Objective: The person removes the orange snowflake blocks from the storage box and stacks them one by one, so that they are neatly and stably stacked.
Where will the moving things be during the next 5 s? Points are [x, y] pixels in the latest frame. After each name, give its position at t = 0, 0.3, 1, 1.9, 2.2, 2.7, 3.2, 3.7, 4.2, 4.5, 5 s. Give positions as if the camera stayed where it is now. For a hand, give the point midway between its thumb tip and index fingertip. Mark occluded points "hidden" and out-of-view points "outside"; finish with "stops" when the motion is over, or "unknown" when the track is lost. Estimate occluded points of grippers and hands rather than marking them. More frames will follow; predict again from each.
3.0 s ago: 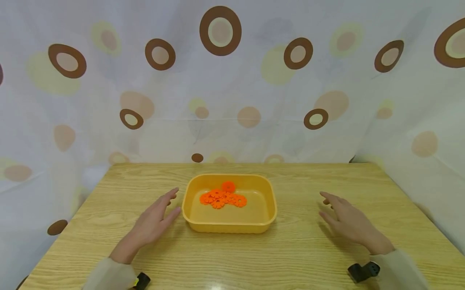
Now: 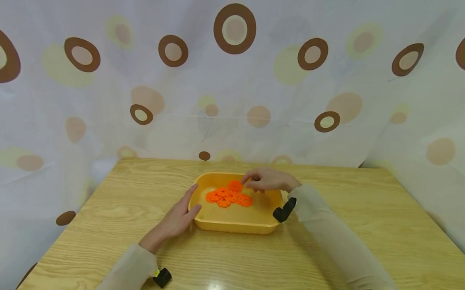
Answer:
orange snowflake block: [246, 201] [246, 201] [246, 202] [248, 203] [246, 204] [243, 195] [258, 184] [271, 186] [280, 189] [289, 191] [300, 196]
right hand: [249, 183] [247, 189] [250, 199] [250, 197] [250, 197] [253, 191] [267, 183] [280, 185] [288, 188] [298, 192] [307, 198]

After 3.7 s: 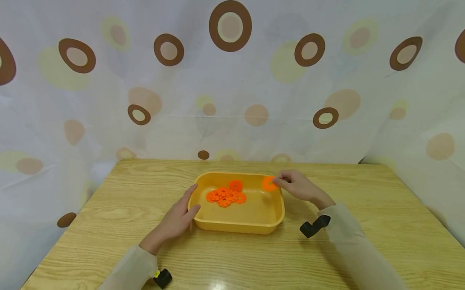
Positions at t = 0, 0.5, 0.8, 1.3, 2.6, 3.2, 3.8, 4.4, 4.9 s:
orange snowflake block: [270, 184] [279, 187] [287, 189] [299, 194] [310, 201] stops
right hand: [278, 183] [287, 186] [297, 189] [306, 195] [313, 196] [312, 195] [311, 193] [306, 187] [299, 183]

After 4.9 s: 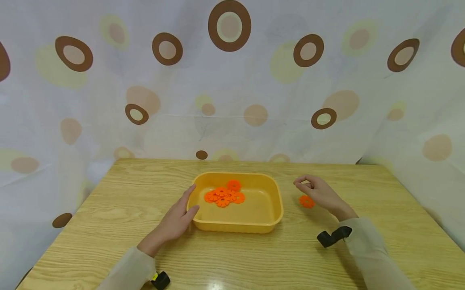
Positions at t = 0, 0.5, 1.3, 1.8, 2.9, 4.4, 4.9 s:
right hand: [297, 183] [286, 179] [268, 175] [258, 172] [244, 185] [243, 197] [246, 199]

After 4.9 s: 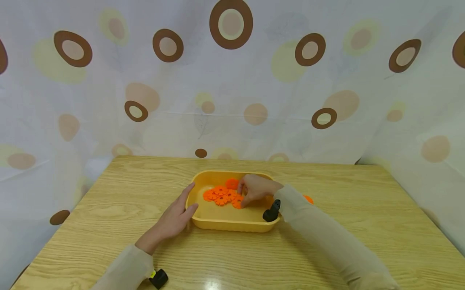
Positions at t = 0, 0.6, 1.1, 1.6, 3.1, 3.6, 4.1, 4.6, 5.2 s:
orange snowflake block: [238, 201] [239, 199] [239, 195] [236, 187] [258, 185] [267, 188] [275, 193] [288, 195] [304, 197]
right hand: [245, 198] [247, 197] [245, 191] [243, 182] [268, 182] [273, 185] [280, 188] [294, 192] [309, 192]

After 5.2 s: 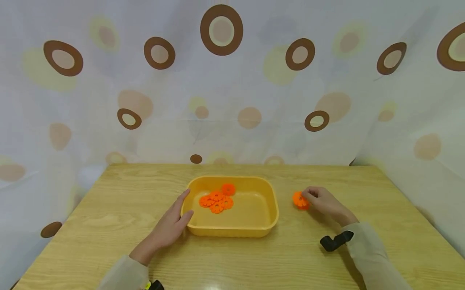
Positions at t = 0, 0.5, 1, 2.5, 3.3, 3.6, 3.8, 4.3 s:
right hand: [304, 194] [306, 196] [308, 197] [304, 196] [295, 189] [290, 185] [286, 181] [273, 175]

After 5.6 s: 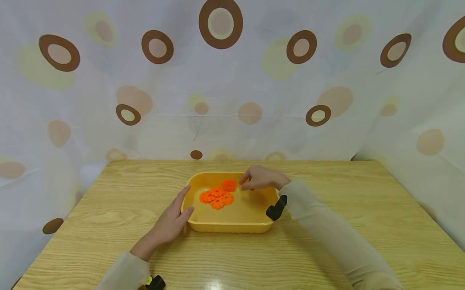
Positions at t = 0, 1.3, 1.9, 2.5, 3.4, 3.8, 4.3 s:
orange snowflake block: [227, 199] [227, 199] [225, 200] [225, 202] [229, 200] [231, 196] [235, 190]
right hand: [245, 185] [234, 192] [233, 198] [232, 199] [237, 197] [236, 189] [239, 184]

